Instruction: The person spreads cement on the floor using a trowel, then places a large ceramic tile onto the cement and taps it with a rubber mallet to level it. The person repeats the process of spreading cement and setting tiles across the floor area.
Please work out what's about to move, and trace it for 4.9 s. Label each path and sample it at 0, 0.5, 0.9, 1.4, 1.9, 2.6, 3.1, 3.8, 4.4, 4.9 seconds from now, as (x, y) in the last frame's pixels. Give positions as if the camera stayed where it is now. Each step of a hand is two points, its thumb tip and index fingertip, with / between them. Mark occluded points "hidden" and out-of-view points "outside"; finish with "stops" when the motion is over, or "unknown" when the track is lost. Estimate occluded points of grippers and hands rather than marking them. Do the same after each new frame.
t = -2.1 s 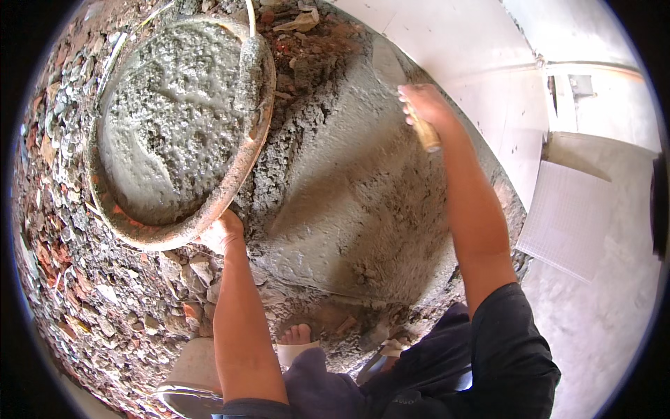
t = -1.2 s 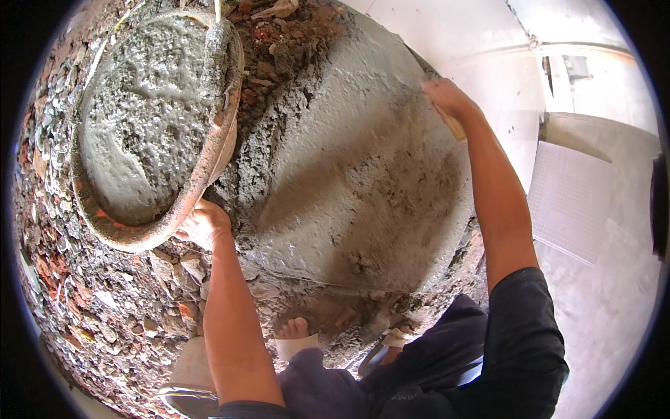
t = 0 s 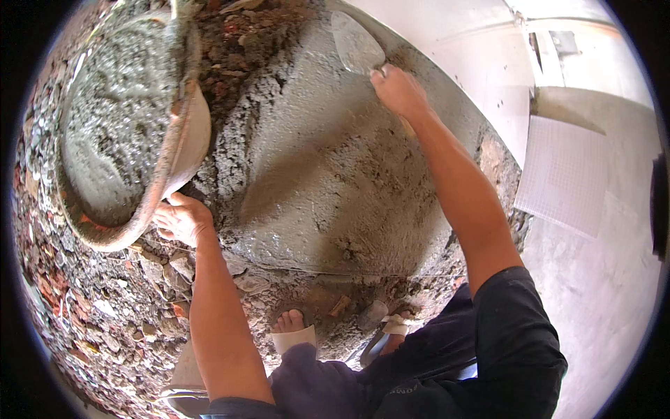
steel trowel with wooden handle: (366, 58) (420, 109) (456, 179) (431, 222) (433, 207) (416, 210) (427, 185) (385, 173) (368, 212) (398, 237)
left hand: (168, 193)/(155, 200) (159, 186)/(143, 196) (150, 183)/(139, 190) (148, 168)/(136, 174) (138, 182)/(129, 182) (145, 192)/(130, 192) (150, 198)/(141, 197) (150, 205)/(139, 204) (148, 206)/(137, 202) (161, 205)/(151, 199)
right hand: (377, 75)/(385, 75) (430, 132)/(432, 137) (457, 196)/(460, 201) (427, 238)/(423, 245) (431, 220)/(424, 229) (423, 233)/(427, 235) (426, 205)/(426, 207) (392, 193)/(398, 192) (384, 231)/(390, 224) (399, 258)/(398, 261)

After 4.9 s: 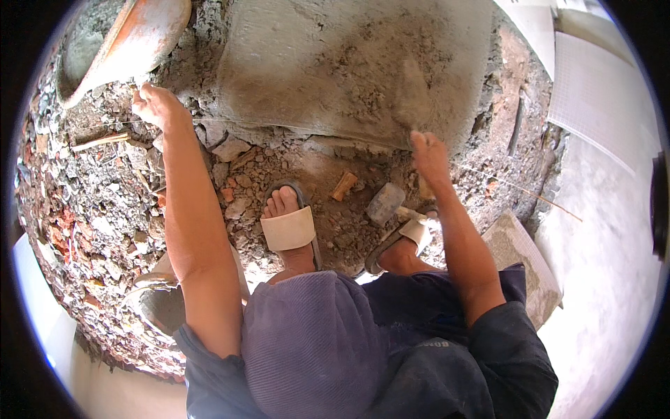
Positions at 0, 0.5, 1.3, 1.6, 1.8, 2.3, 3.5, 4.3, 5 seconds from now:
steel trowel with wooden handle: (412, 111) (359, 105) (492, 24) (512, 19) (498, 23) outside (484, 34) (418, 4) outside
left hand: (146, 87)/(140, 92) (160, 116)/(143, 103) unknown
right hand: (415, 134)/(416, 143) (354, 132)/(364, 140) (501, 52)/(504, 59) (510, 38)/(512, 45) (501, 32)/(497, 41) outside (474, 36)/(471, 46) (414, 26)/(420, 30) outside

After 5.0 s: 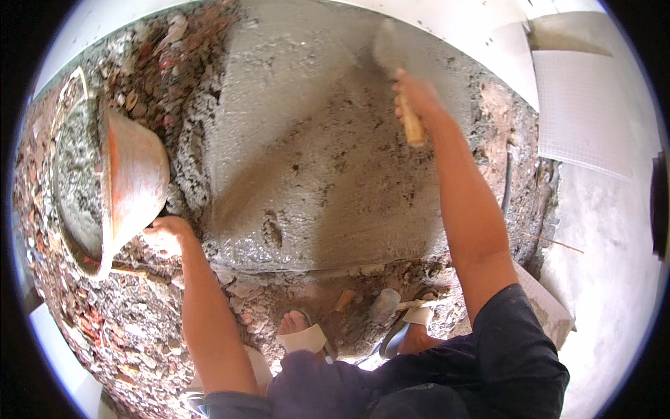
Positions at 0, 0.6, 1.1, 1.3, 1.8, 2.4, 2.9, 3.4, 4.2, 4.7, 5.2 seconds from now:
steel trowel with wooden handle: (390, 57) (381, 65) (337, 70) (324, 164) (323, 176) (315, 91) (314, 72) (423, 84) (419, 55) (378, 55) (352, 51)
right hand: (393, 75)/(390, 92) (373, 75)/(371, 94) (345, 93)/(362, 90) (363, 194)/(373, 180) (349, 192)/(356, 174) (346, 100)/(366, 101) (304, 68)/(309, 84) (426, 77)/(431, 85) (413, 86)/(427, 83) (378, 67)/(377, 81) (358, 62)/(369, 72)

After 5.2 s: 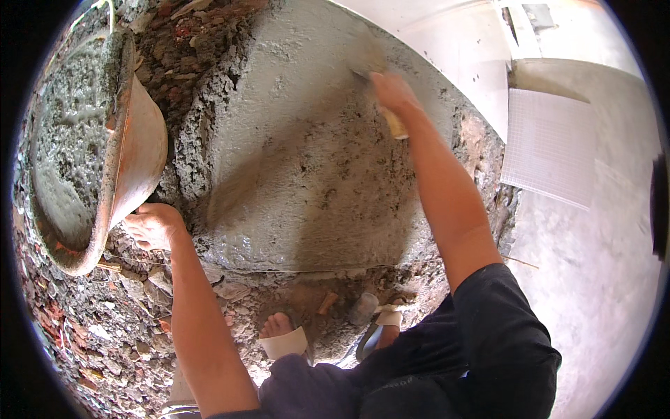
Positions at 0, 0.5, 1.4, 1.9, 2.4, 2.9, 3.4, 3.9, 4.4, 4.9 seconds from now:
steel trowel with wooden handle: (366, 67) (404, 60) (423, 96) (437, 107) (453, 125) (418, 146) (411, 179) (459, 169) (371, 195) (271, 314)
bucket with a little dark cement paste: (181, 398) (181, 398) (181, 398) (181, 398) (181, 398) (181, 398) (181, 398) (181, 398) (181, 398) (202, 416)
left hand: (136, 205)/(123, 214) (128, 209)/(119, 217) (117, 212)/(111, 218) (115, 211)/(110, 216) (115, 208)/(112, 211) (119, 203)/(118, 205) (117, 199)/(119, 200) (96, 225)/(93, 224) outside/(197, 416) outside
right hand: (370, 79)/(376, 90) (418, 69)/(426, 84) (430, 117)/(429, 128) (445, 125)/(445, 137) (459, 139)/(456, 150) (422, 165)/(423, 171) (411, 197)/(403, 210) (437, 230)/(452, 210) (401, 235)/(405, 220) (353, 336)/(342, 313)

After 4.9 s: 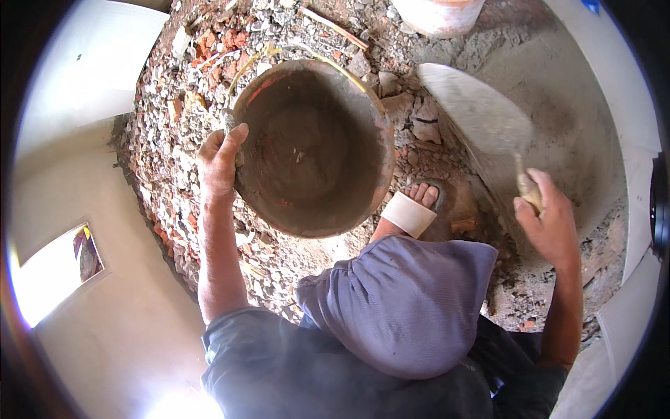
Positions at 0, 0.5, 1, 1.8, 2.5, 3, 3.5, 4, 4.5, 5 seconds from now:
steel trowel with wooden handle: (496, 124) (342, 106) (339, 90) (334, 146) (555, 146) (458, 87) (341, 109) (335, 156) (546, 145) (580, 150)
bucket with a little dark cement paste: (312, 149) (310, 122) (314, 117) (316, 122) (308, 123) (321, 120) (320, 120) (315, 125) (253, 165) (273, 171)
left hand: (241, 126)/(235, 147) (248, 93)/(240, 116) (255, 75)/(249, 99) (253, 87)/(247, 111) (231, 90)/(239, 93) (258, 76)/(254, 98) (258, 79)/(253, 99) (243, 94)/(244, 106) (195, 168)/(201, 171) (213, 78)/(198, 72)
right hand: (523, 197)/(531, 171) (372, 132)/(382, 123) (359, 113)/(364, 113) (359, 170)/(363, 165) (560, 196)/(569, 178) (501, 151)/(500, 117) (370, 143)/(357, 118) (385, 177)/(385, 171) (554, 202)/(560, 181) (573, 202)/(584, 184)

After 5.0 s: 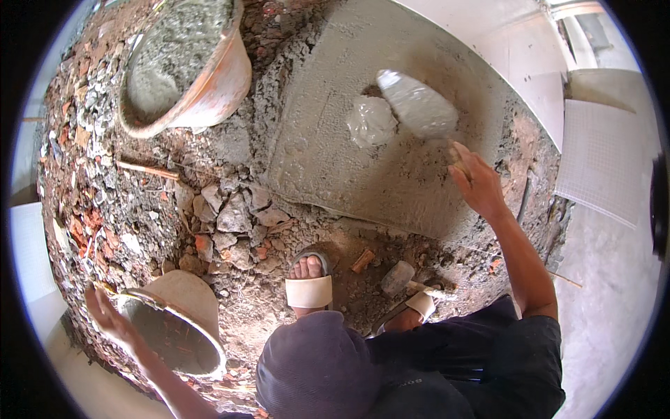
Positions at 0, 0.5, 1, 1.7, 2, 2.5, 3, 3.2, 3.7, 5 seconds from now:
steel trowel with wooden handle: (429, 113) (455, 96) (476, 109) (474, 97) (438, 129) (461, 148) (480, 182) (466, 129) (499, 109) (408, 73)
left hand: (99, 296)/(87, 291) (177, 154)/(164, 155) (169, 141)/(158, 147) (162, 175)/(154, 160) (159, 177)/(154, 159) (153, 165)/(153, 160) (153, 163)/(152, 154) (150, 165)/(149, 154) (149, 171)/(147, 156) (166, 173)/(161, 151)
right hand: (452, 170)/(454, 143) (460, 120)/(464, 113) (476, 120)/(468, 127) (476, 103)/(478, 108) (445, 159)/(443, 162) (457, 180)/(466, 168) (472, 201)/(467, 200) (462, 145)/(457, 146) (503, 124)/(501, 126) (426, 93)/(432, 98)

